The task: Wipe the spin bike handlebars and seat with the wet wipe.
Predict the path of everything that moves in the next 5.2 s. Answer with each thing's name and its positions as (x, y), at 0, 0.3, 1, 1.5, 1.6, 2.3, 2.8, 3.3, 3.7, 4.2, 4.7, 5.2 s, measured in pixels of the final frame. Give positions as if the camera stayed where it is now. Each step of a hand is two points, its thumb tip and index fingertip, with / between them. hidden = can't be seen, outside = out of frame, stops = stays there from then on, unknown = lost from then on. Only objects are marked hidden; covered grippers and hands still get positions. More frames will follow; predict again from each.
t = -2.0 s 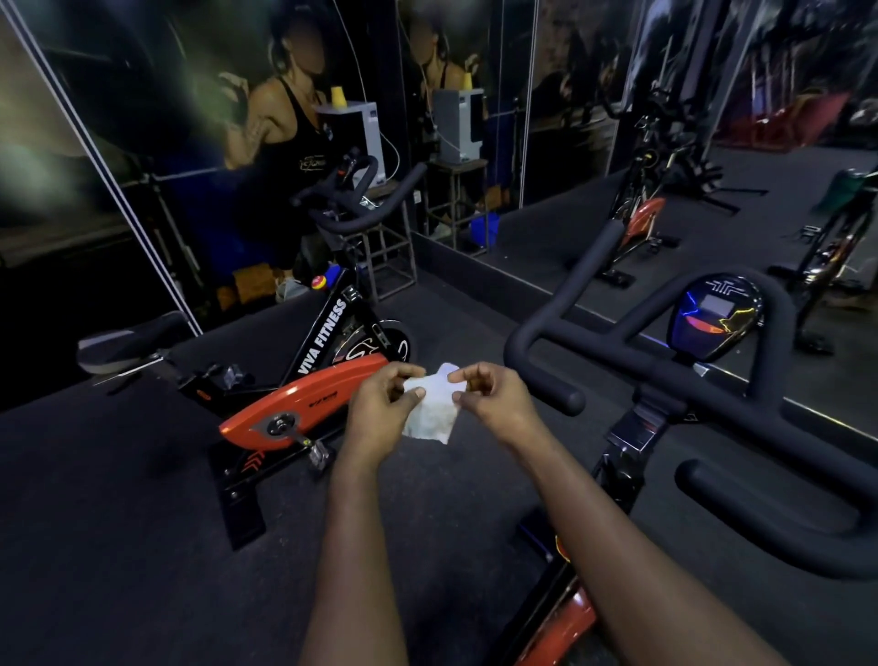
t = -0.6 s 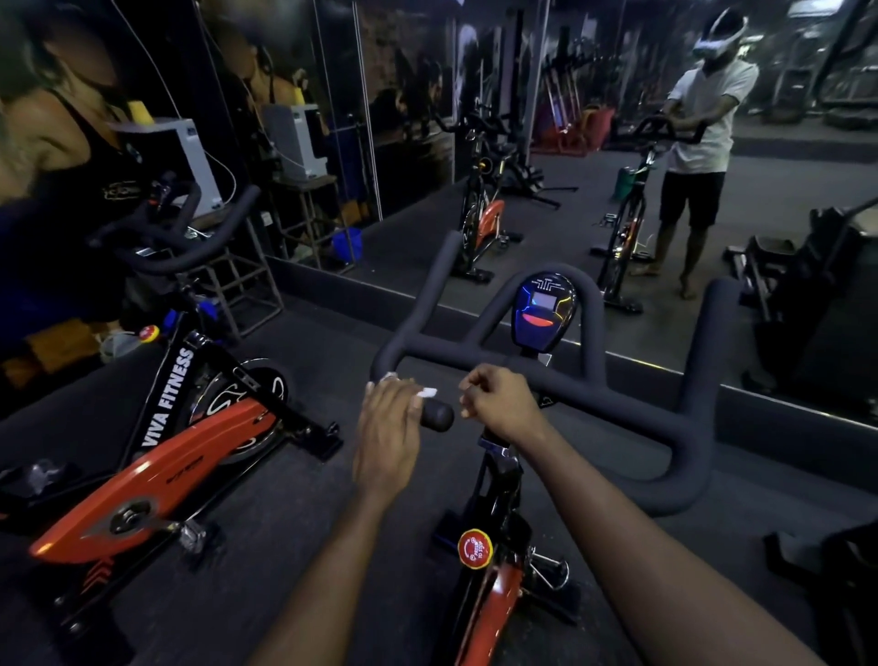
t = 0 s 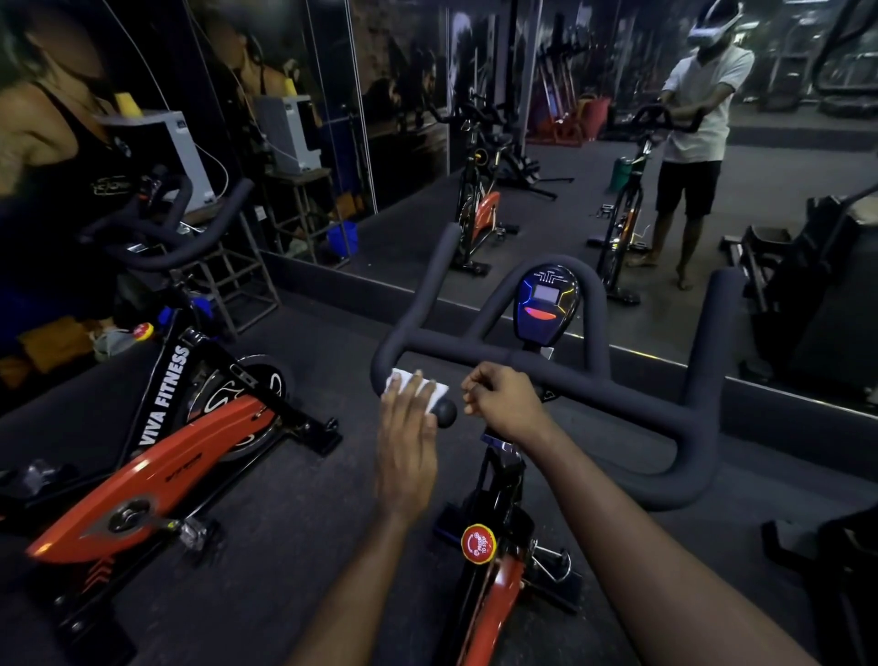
white wet wipe: (417, 389) (381, 357) (365, 359) (384, 332) (385, 334) (407, 283) (422, 243) (424, 243) (430, 270) (438, 246) (443, 218) (453, 277)
left hand: (427, 406)/(433, 378) (374, 373)/(375, 351) (366, 356)/(357, 346) (358, 301)/(369, 286) (349, 308)/(355, 294) (361, 346)/(363, 367) (369, 310)/(369, 328) (383, 312)/(386, 330) (381, 320)/(383, 330) (380, 327)/(375, 326) stops
right hand: (478, 387)/(469, 393) (475, 388)/(468, 393) (470, 387)/(465, 394) (388, 328)/(389, 314) (385, 320)/(390, 319) (413, 274)/(410, 277) (438, 248)/(420, 247) (422, 267)/(408, 266) (411, 301)/(409, 303) (416, 278)/(424, 278) (453, 225)/(441, 219) (445, 289)/(441, 286)

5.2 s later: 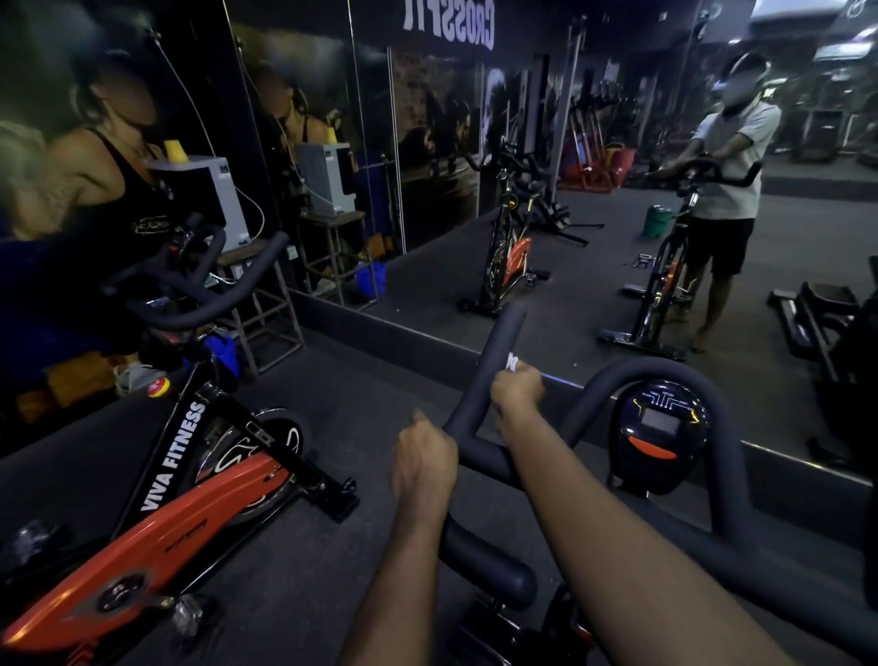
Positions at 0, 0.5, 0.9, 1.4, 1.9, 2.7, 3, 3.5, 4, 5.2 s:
white wet wipe: (512, 363) (507, 372) (478, 408) (454, 447) (420, 501) (483, 544) (389, 591) (436, 555) (442, 571) (463, 440)
left hand: (425, 428)/(416, 418) (424, 429)/(418, 420) (408, 435)/(416, 424) (388, 490)/(386, 473) (339, 491)/(346, 470) (472, 536)/(470, 541) (357, 601)/(357, 594) (435, 557)/(444, 542) (420, 562)/(431, 554) (442, 442)/(444, 428)
right hand: (502, 376)/(496, 371) (499, 384)/(492, 382) (483, 408)/(497, 410) (422, 443)/(427, 441) (430, 494)/(402, 489) (490, 531)/(492, 526) (528, 578)/(508, 555) (528, 586)/(507, 552) (509, 547)/(502, 541) (470, 464)/(440, 449)

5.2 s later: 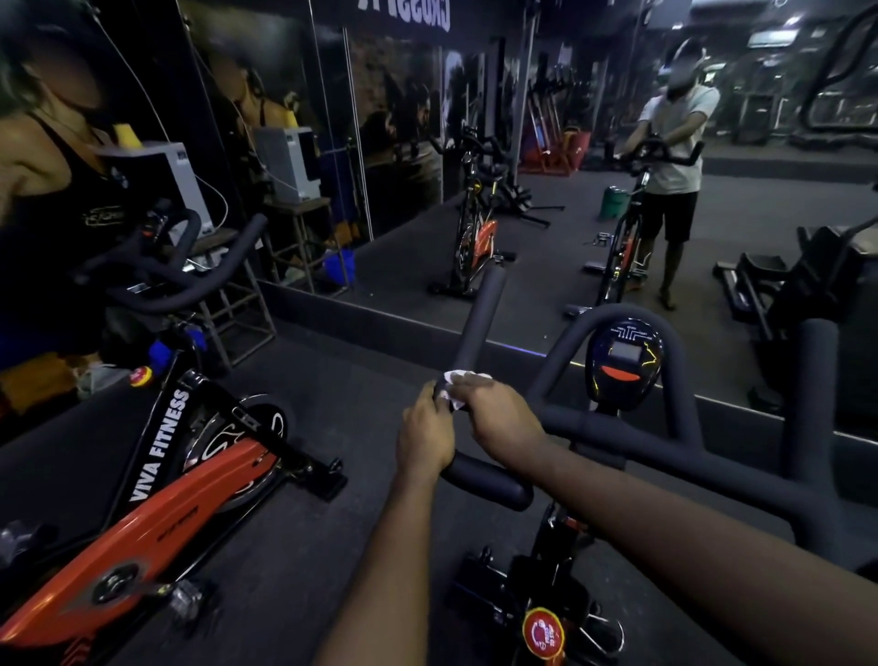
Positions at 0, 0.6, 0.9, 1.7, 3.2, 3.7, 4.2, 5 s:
white wet wipe: (461, 386) (510, 381) (516, 380) hidden (594, 367) (613, 370) (635, 370) (620, 336)
left hand: (441, 391)/(441, 382) (440, 391)/(434, 372) (441, 392)/(433, 373) (442, 393)/(433, 373) (538, 388)/(529, 371) stops
right hand: (469, 405)/(441, 395) (534, 389)/(523, 384) (535, 404)/(521, 403) (606, 321)/(596, 311) (608, 439)/(573, 393) (602, 440)/(595, 383) (601, 435)/(619, 373) (575, 404)/(600, 339)

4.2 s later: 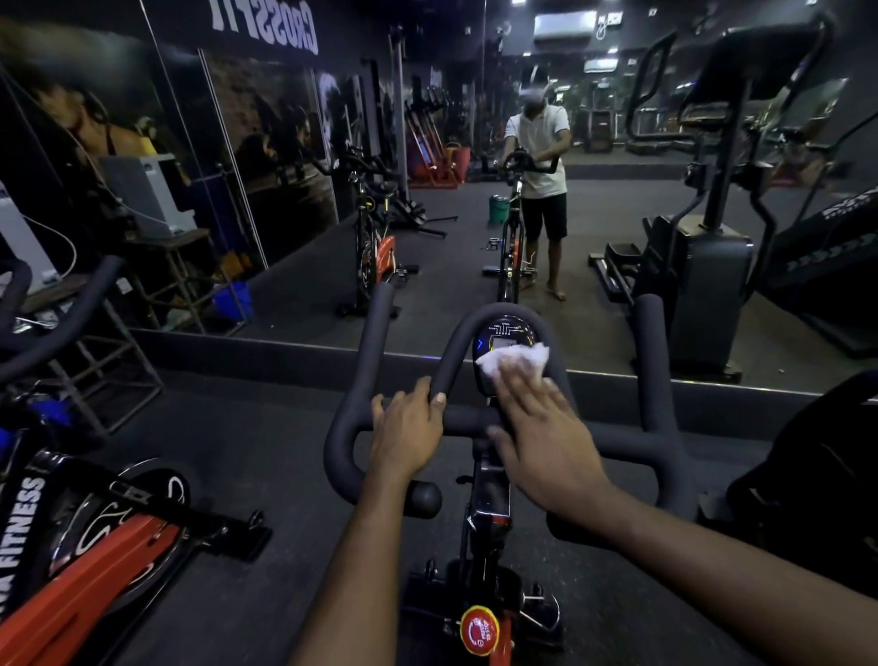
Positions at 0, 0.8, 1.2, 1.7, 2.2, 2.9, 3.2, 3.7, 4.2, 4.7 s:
white wet wipe: (513, 361) (495, 333) (521, 316) (511, 319) (538, 320) (505, 340) (523, 347) (585, 356) outside outside
left hand: (435, 394)/(428, 383) (431, 391)/(428, 380) (431, 392)/(426, 379) (431, 393)/(425, 379) (430, 393)/(423, 376) (522, 316)/(493, 309) (523, 315)/(499, 310) (526, 364)/(489, 339) outside/(457, 616) outside
right hand: (494, 426)/(501, 365) (467, 402)/(479, 338) (472, 378)/(501, 319) (468, 383)/(490, 321) (500, 357)/(523, 311) (514, 298)/(498, 327) (541, 314)/(535, 339) (597, 357)/(588, 366) (539, 659)/(536, 649) outside

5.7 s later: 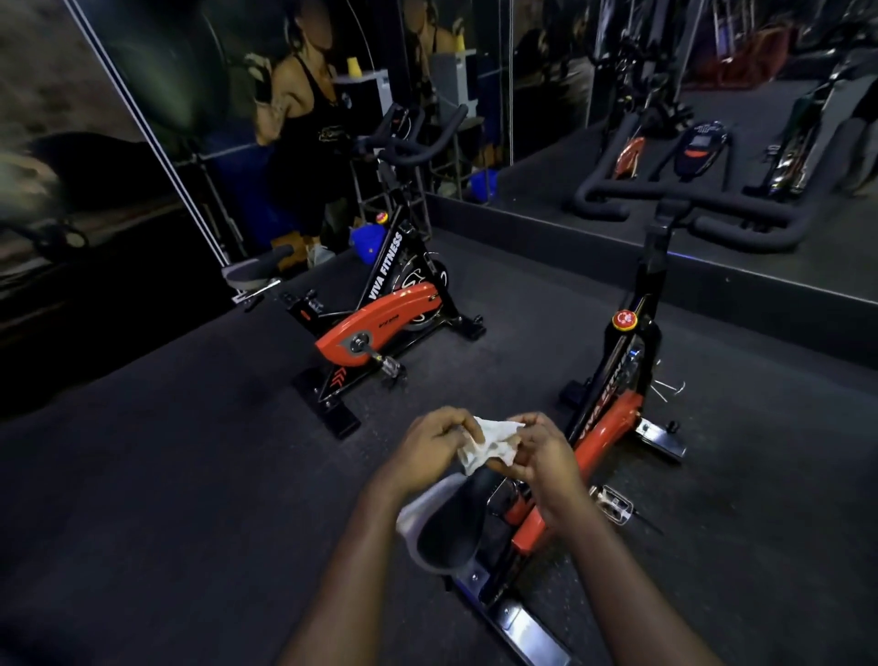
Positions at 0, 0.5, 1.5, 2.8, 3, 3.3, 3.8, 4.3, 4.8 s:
white wet wipe: (490, 444) (461, 461) (502, 492) (465, 515) (471, 506) (482, 487) (472, 481) (452, 480) (469, 464)
left hand: (456, 439)/(480, 443) (452, 439)/(453, 430) (432, 453)/(445, 447) (442, 474)/(447, 473) (441, 464)/(437, 477) (442, 455)/(445, 470) stops
right hand: (512, 434)/(507, 425) (482, 462)/(476, 440) (504, 483)/(502, 486) (445, 483)/(468, 518) (458, 479)/(463, 513) (468, 455)/(476, 485) (449, 458)/(490, 484) (418, 475)/(484, 480) (443, 451)/(500, 452)

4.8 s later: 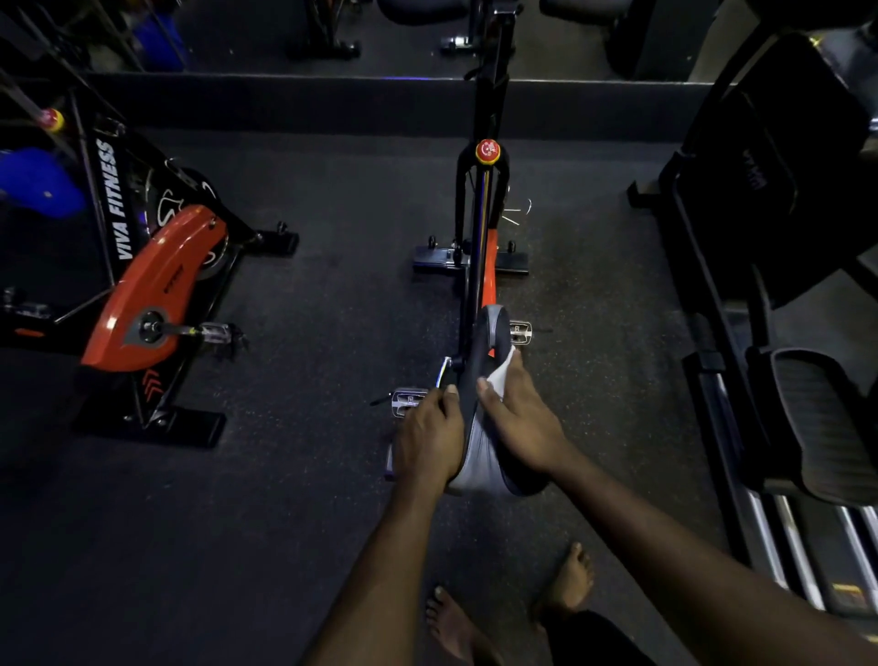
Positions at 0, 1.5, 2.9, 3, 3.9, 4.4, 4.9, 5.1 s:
white wet wipe: (501, 373) hidden (482, 336) (479, 345) (481, 332) (481, 343) (474, 376) (468, 406)
left hand: (449, 386)/(452, 404) (446, 387)/(450, 402) (472, 335)/(472, 321) (470, 345)/(485, 362) (481, 336)/(483, 318) (477, 352)/(470, 326) (468, 385)/(466, 352) (460, 428)/(456, 386)
right hand: (478, 379)/(510, 341) (463, 306)/(486, 325) (498, 295)/(486, 280) (540, 308)/(535, 294) (515, 365)/(503, 393) (515, 367)/(505, 392) stops

